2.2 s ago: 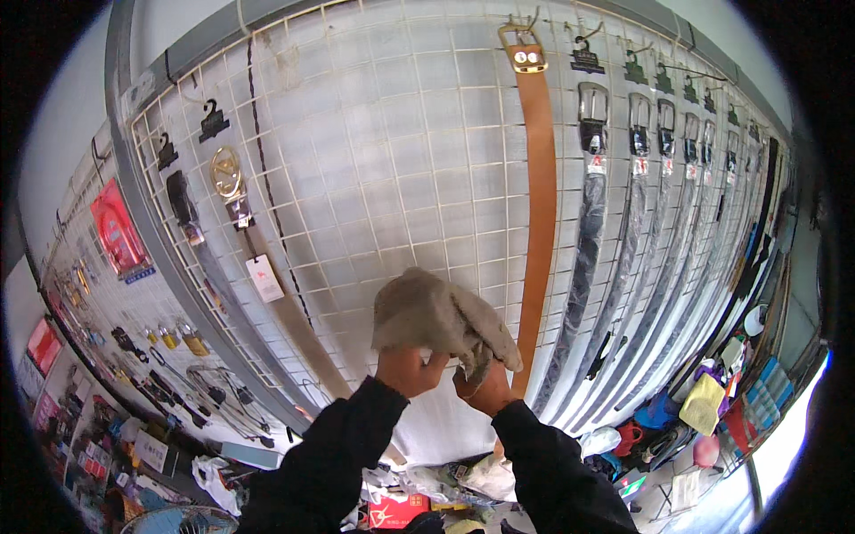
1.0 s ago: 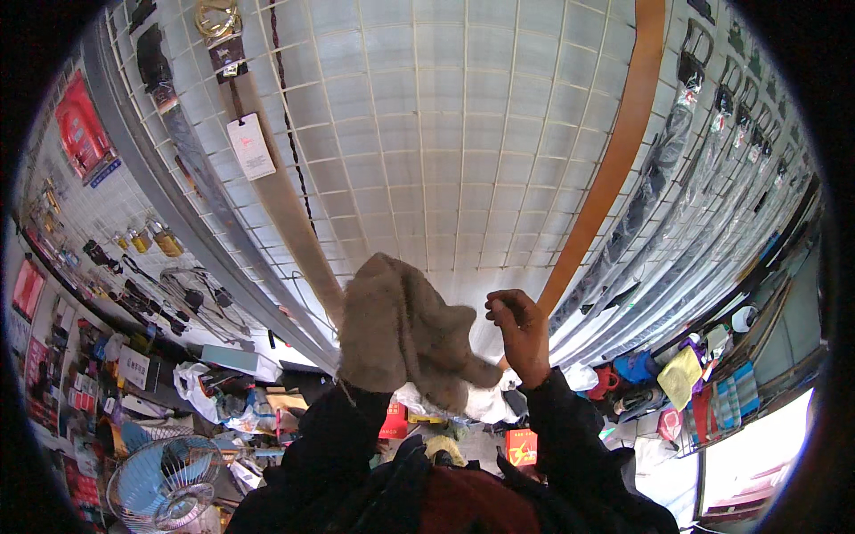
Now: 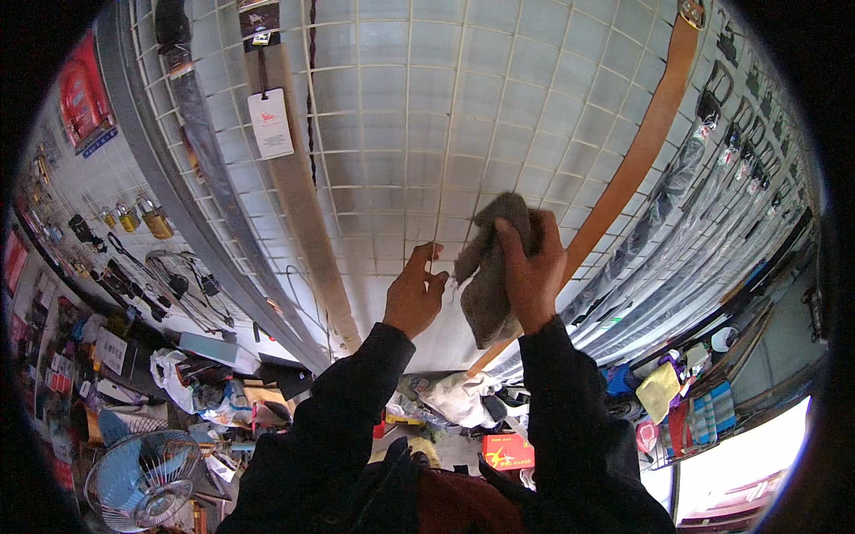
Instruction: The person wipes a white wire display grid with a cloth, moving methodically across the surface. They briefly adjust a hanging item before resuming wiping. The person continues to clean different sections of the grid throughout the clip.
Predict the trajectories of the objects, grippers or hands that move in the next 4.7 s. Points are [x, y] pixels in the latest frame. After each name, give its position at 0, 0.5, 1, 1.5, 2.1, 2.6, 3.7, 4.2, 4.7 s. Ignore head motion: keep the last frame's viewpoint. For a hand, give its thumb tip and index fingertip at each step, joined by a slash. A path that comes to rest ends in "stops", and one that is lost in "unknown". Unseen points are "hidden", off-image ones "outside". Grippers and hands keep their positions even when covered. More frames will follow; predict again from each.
gray-brown cleaning cloth: [492, 267] [470, 269] [459, 285] [455, 284] [439, 263] [430, 275] [424, 295] [438, 287] [422, 296]
left hand: [443, 279]/[435, 245] [449, 293]/[438, 255] [439, 292]/[437, 255] [437, 291]/[438, 253] [452, 299]/[434, 258] [451, 297]/[430, 253] [427, 283]/[417, 249] [414, 287]/[423, 245] [427, 280]/[420, 252]
right hand: [501, 225]/[514, 221] [480, 220]/[495, 212] [459, 249]/[472, 236] [466, 235]/[479, 233] [442, 227]/[453, 215] [431, 228]/[441, 222] [417, 250]/[428, 240] [442, 250]/[449, 235] [429, 239]/[421, 239]

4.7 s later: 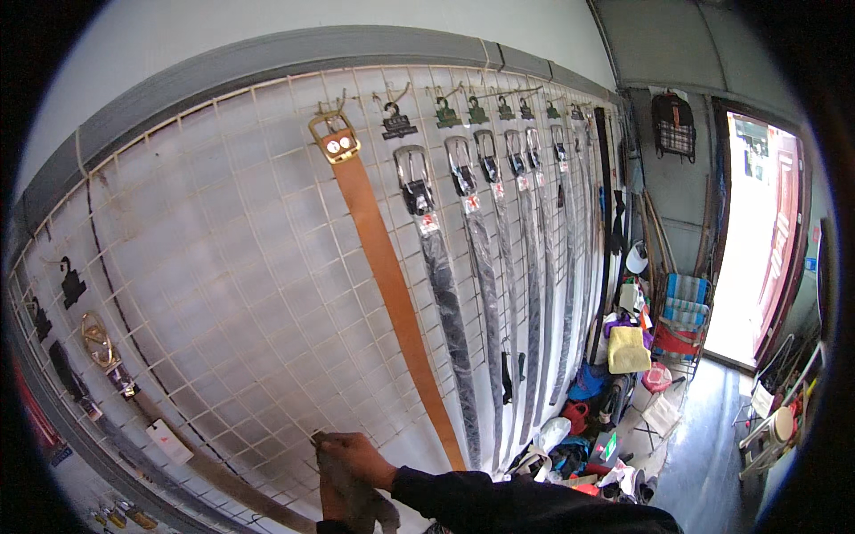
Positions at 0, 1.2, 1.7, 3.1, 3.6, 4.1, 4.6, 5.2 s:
gray-brown cleaning cloth: [353, 483] [363, 431] [391, 457] [372, 451] [386, 465] [380, 506] [371, 519] [424, 451]
left hand: [353, 468]/[335, 451] [350, 491]/[338, 452] [346, 491]/[334, 453] [350, 494]/[336, 452] [348, 496]/[336, 453] [344, 496]/[336, 453] [342, 498]/[337, 453] [351, 495]/[339, 455]
right hand: [325, 445]/[322, 447] [356, 438]/[350, 424] [384, 419]/[377, 414] [369, 454]/[363, 447] [388, 464]/[384, 457] [376, 476]/[369, 470] [366, 469]/[356, 476] [415, 436]/[411, 431]

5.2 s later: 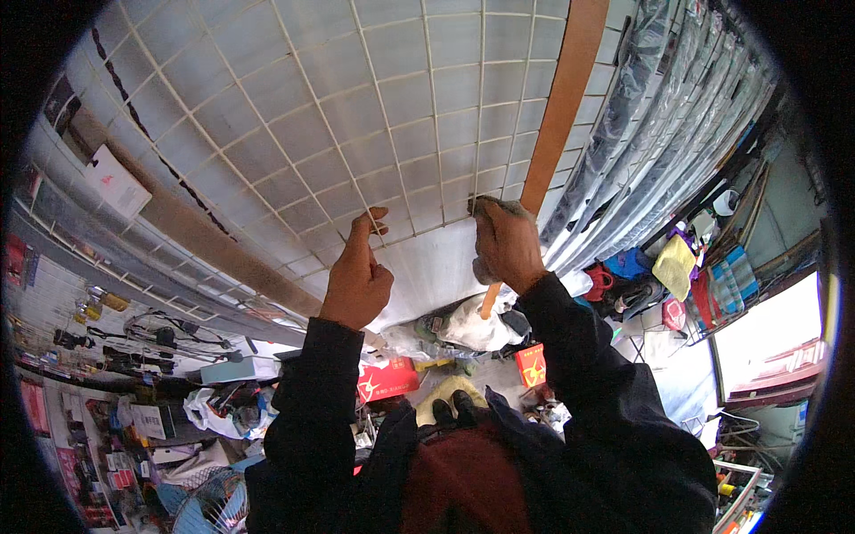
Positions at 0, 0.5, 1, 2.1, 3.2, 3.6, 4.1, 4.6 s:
gray-brown cleaning cloth: [485, 240] [487, 221] [459, 272] [460, 271] [491, 250] [473, 240] [466, 229] [439, 274]
right hand: [484, 216]/[479, 207] [493, 219]/[483, 211] [493, 209]/[477, 207] [448, 232]/[452, 227] [485, 201]/[484, 192] [484, 186]/[468, 188] [455, 222]/[453, 189] [474, 204]/[448, 191]

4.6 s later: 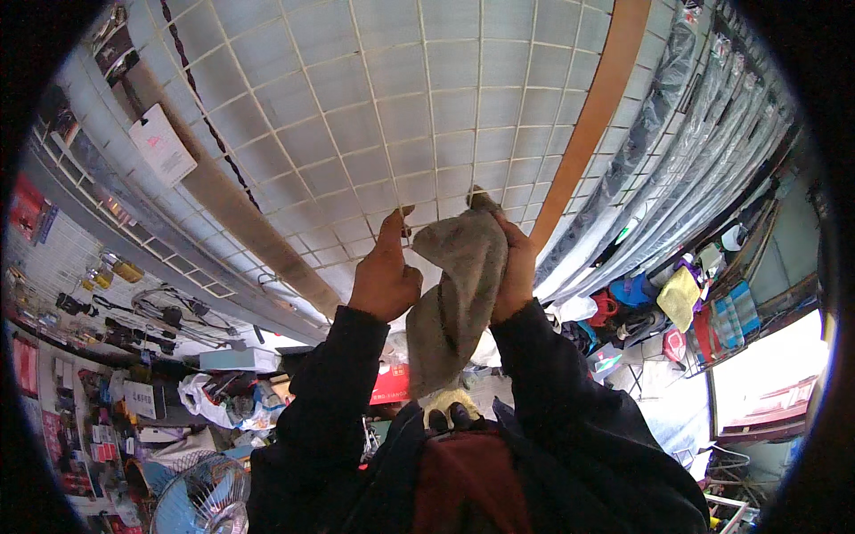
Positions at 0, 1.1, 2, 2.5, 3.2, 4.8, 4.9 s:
gray-brown cleaning cloth: [458, 280] [529, 254] [530, 246] [508, 259] stops
right hand: [498, 217]/[474, 202] [542, 234]/[542, 208] [528, 214]/[535, 193] [538, 200]/[527, 198] [536, 216]/[535, 205] [511, 229]/[518, 197] [510, 226]/[516, 195]

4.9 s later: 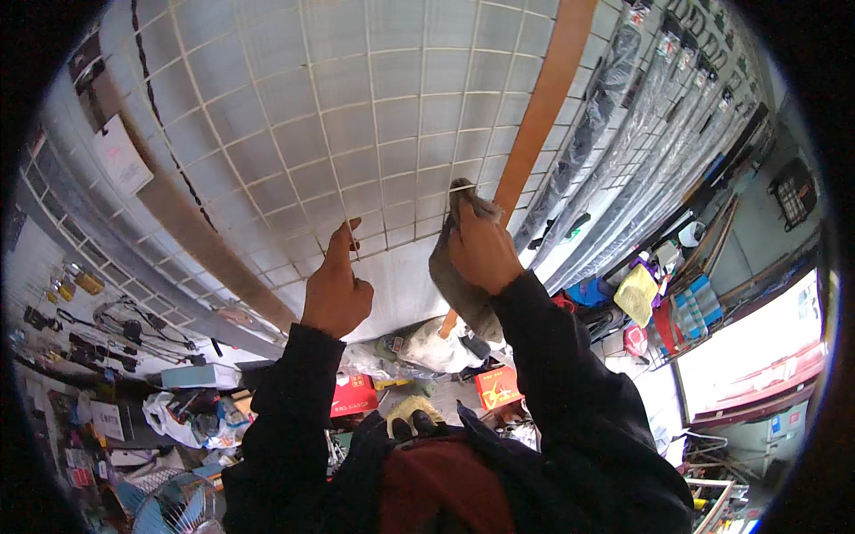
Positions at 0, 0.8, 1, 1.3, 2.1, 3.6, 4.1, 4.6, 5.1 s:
gray-brown cleaning cloth: [458, 260] [466, 296] [462, 260] [460, 250] [463, 261] [498, 219] [487, 245] [472, 245] [508, 177]
right hand: [456, 229]/[462, 199] [471, 275]/[491, 235] [470, 241]/[484, 194] [450, 197]/[458, 175] [479, 233]/[504, 191] [501, 213]/[504, 176] [509, 215]/[511, 184] [515, 196]/[491, 190] [507, 188]/[504, 143]

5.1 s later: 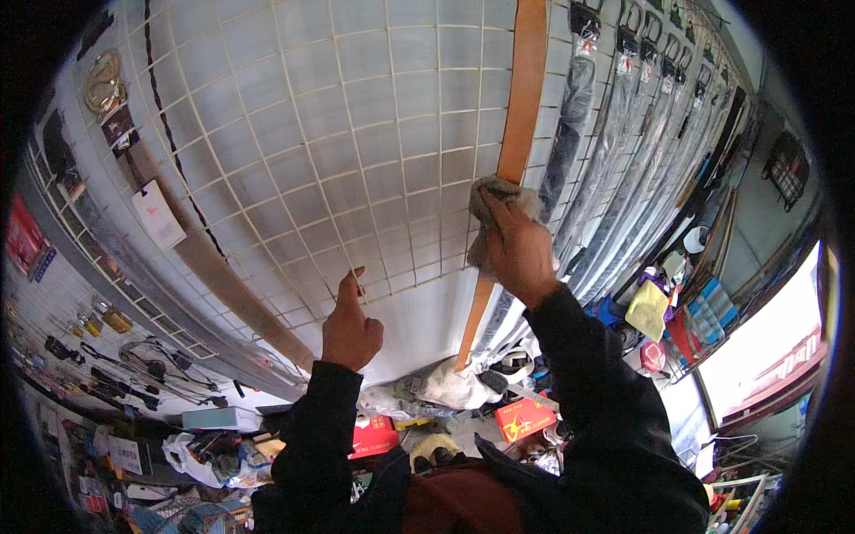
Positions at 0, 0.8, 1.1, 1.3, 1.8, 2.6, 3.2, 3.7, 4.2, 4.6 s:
gray-brown cleaning cloth: [494, 218] [462, 268] [495, 221] [470, 268] [488, 257] [514, 295] [464, 277] [473, 282] [471, 280] [489, 263]
right hand: [494, 228]/[488, 187] [479, 211]/[470, 192] [494, 217]/[477, 198] [483, 207]/[466, 203] [500, 205]/[493, 183] [535, 246]/[529, 232] [481, 229]/[468, 199] [462, 228]/[465, 211] [472, 259]/[482, 216] [526, 207]/[517, 186]

